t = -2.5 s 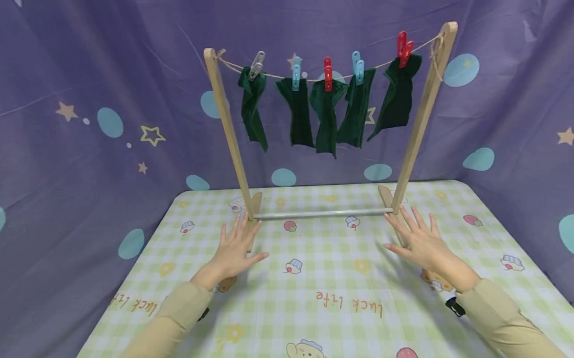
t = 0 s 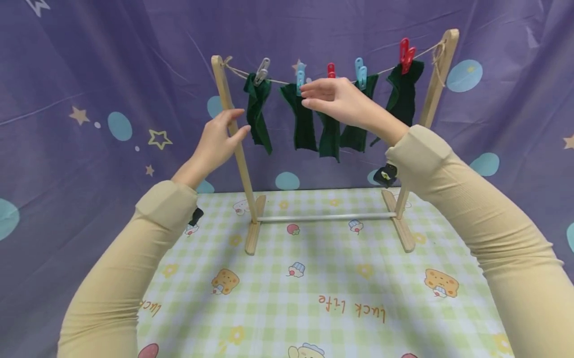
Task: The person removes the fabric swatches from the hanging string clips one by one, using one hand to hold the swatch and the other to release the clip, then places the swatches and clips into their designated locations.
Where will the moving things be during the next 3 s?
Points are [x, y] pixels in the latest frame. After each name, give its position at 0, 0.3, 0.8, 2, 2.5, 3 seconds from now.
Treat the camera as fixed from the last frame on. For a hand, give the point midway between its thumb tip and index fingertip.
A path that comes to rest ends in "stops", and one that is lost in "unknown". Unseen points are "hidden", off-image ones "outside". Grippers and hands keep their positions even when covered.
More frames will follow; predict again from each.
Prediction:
left hand: [241, 119] [240, 106] [241, 95] [237, 88] [229, 79] [227, 74]
right hand: [295, 97] [281, 86] [267, 73] [255, 70] [260, 66] [262, 61]

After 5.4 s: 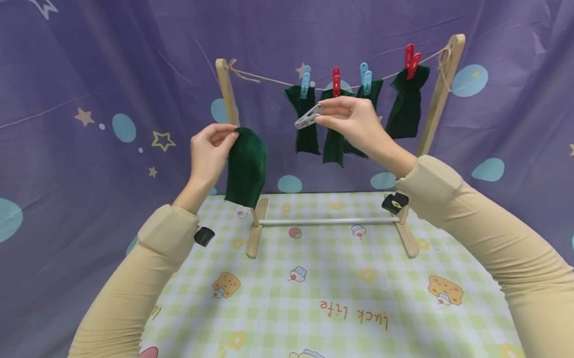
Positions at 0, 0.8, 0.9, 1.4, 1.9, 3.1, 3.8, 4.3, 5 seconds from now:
dark green fabric swatch: hidden [231, 211] [229, 216] [215, 242] [205, 263] [201, 273] [212, 265] [213, 266] [215, 269]
gray clothespin: hidden [356, 168] [360, 173] [373, 201] [378, 223] [382, 236] stops

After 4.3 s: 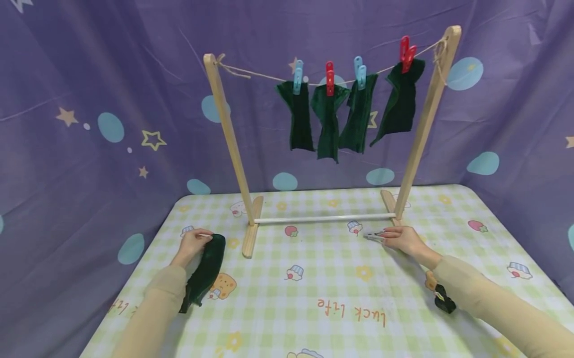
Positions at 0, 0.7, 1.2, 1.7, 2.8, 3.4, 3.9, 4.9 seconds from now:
left hand: [205, 236] [207, 231] [208, 218] [212, 203] [252, 160] [272, 135] [279, 127] [285, 125]
right hand: [377, 235] [380, 232] [376, 212] [369, 186] [341, 136] [324, 101] [310, 87] [296, 63]

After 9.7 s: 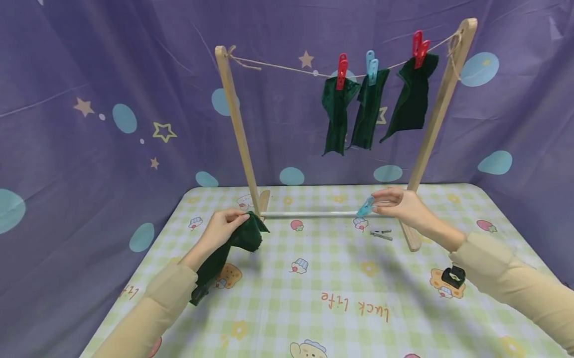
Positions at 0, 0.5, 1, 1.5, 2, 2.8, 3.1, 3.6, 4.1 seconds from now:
dark green fabric swatch: [247, 232] [242, 242] [236, 250] [232, 261] [227, 271] [224, 281] [223, 281] [228, 281] [232, 280]
light blue clothespin: [365, 208] [369, 224] [372, 236] [373, 242] [376, 244] [380, 247] [381, 248] stops
left hand: [242, 214] [236, 225] [231, 234] [229, 243] [227, 254] [222, 268] [222, 270] [226, 270] [228, 256]
right hand: [365, 202] [369, 218] [373, 229] [374, 236] [378, 239] [384, 244] [385, 246] [387, 243] [389, 224]

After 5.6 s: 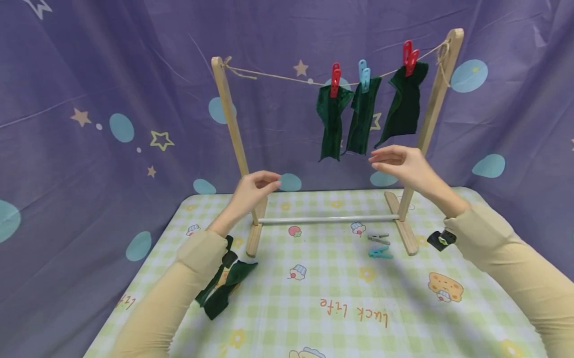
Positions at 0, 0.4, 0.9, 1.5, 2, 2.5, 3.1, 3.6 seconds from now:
left hand: [274, 181] [289, 158] [304, 135] [309, 118] [318, 113] [312, 112] [307, 113] [304, 112]
right hand: [366, 160] [360, 140] [353, 110] [344, 89] [337, 75] [334, 68] [329, 71] [331, 76]

